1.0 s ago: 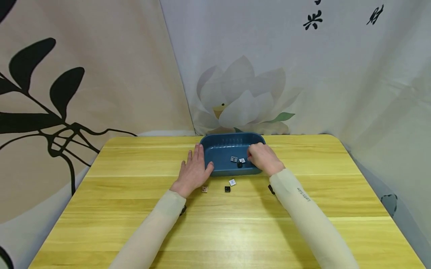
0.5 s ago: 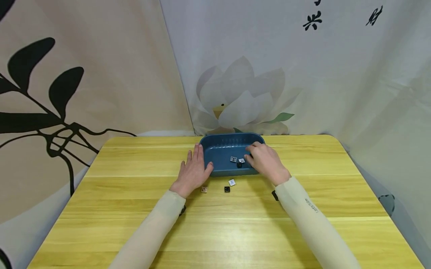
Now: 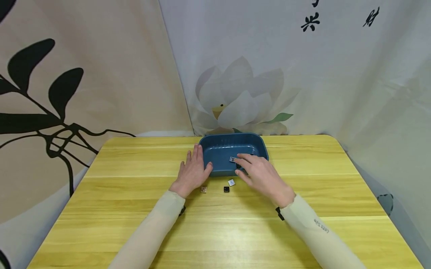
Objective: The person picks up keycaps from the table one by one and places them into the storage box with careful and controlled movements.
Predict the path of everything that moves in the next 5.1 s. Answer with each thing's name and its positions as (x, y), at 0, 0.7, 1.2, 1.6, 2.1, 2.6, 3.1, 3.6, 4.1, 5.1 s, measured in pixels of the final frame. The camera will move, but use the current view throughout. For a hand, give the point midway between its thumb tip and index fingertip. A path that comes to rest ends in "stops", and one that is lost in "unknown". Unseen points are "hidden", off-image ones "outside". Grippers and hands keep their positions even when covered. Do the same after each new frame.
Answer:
black keycap: (226, 190) (226, 190) (226, 189) (227, 188) (230, 184) (235, 179) (239, 174) (251, 158) (252, 150) (245, 158)
right hand: (231, 166) (218, 193) (219, 194) (220, 194) (226, 196) (227, 191) (233, 175) (244, 160) (245, 151) (240, 152)

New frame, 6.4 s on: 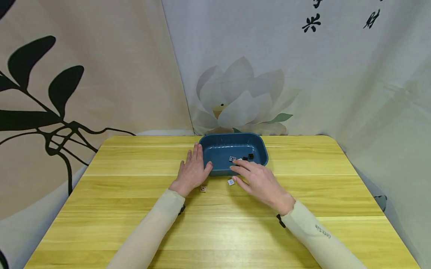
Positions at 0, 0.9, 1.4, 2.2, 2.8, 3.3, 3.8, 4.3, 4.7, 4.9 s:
white keycap: (231, 182) hidden hidden (235, 191) (237, 180) (244, 159) (244, 150) (243, 148) (241, 151) (240, 151)
right hand: (228, 174) (221, 189) (222, 191) (231, 192) (230, 181) (237, 162) (237, 151) (235, 149) (234, 151) (233, 152)

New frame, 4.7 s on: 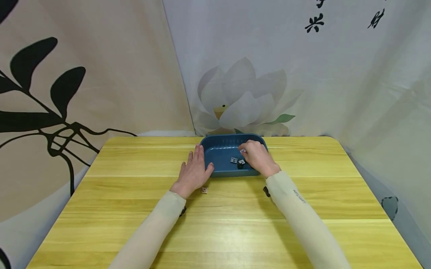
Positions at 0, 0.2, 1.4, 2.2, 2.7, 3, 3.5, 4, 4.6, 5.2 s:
white keycap: hidden hidden hidden hidden (194, 171) (194, 171) (195, 171) (194, 173) (191, 173) (202, 162)
right hand: (236, 152) (235, 153) (259, 143) (260, 147) stops

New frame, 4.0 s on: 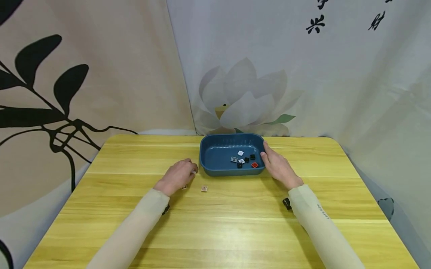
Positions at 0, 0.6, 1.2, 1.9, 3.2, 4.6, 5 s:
white keycap: (195, 172) (192, 171) (202, 161) (221, 157) (226, 157) stops
left hand: (192, 173) (189, 171) (200, 162) (219, 157) (216, 153) (187, 182) (184, 187)

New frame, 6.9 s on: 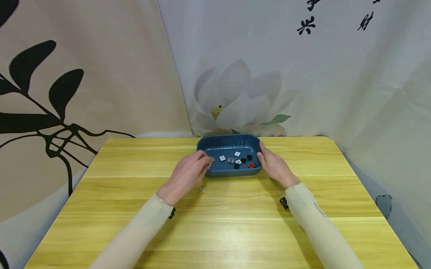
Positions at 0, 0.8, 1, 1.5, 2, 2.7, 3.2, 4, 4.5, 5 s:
beige keycap: (210, 164) (216, 162) stops
left hand: (207, 164) (217, 158) (218, 158) (217, 159) (216, 156) (206, 158) (199, 171) (203, 195) (199, 195) (193, 196)

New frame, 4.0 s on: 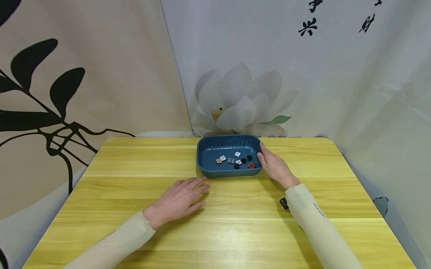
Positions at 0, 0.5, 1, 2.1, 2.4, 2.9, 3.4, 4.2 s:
beige keycap: hidden hidden hidden hidden (209, 162) hidden hidden (220, 165)
left hand: (203, 194) (199, 195) (193, 196) (205, 170) (206, 163) (215, 158) (220, 161) (220, 164)

